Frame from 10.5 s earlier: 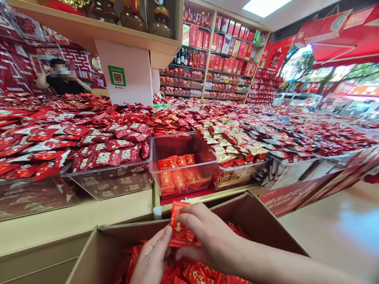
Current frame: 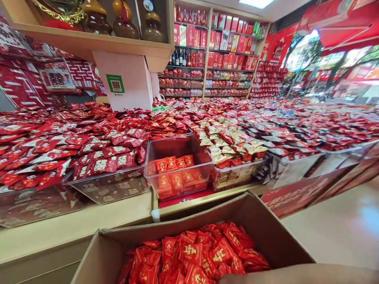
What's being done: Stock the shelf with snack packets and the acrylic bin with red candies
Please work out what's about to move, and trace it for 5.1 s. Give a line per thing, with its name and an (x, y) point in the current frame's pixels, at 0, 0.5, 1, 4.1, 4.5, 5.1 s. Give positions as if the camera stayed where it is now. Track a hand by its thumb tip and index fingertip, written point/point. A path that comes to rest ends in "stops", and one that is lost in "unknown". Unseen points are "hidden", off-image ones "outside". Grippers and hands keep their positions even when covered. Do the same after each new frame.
red candy packet with gold lettering: hidden (195, 258) (193, 244) hidden hidden hidden
red candy packet with gold lettering: hidden hidden hidden hidden (184, 264) (188, 242)

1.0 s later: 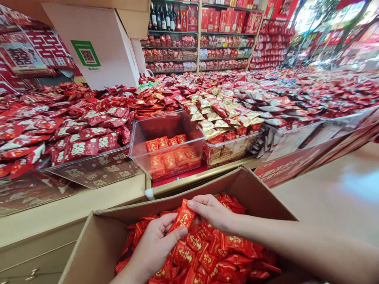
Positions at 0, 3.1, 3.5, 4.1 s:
red candy packet with gold lettering: hidden hidden (177, 234) (179, 217)

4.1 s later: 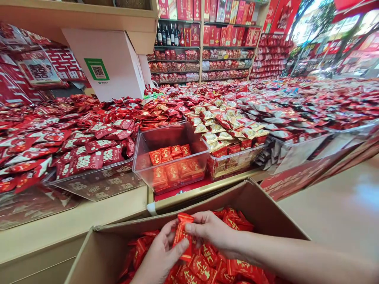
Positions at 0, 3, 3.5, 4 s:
left hand: (188, 234)/(185, 218) (184, 245)/(186, 243) unknown
right hand: (185, 229)/(183, 233) (166, 154)/(163, 155) (221, 259)/(221, 266) (199, 239)/(206, 243)

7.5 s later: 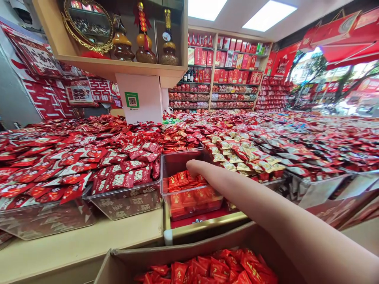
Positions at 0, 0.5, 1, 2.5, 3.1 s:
right hand: (194, 181)/(195, 183) (183, 219)/(183, 216) outside outside (206, 273)/(210, 269)

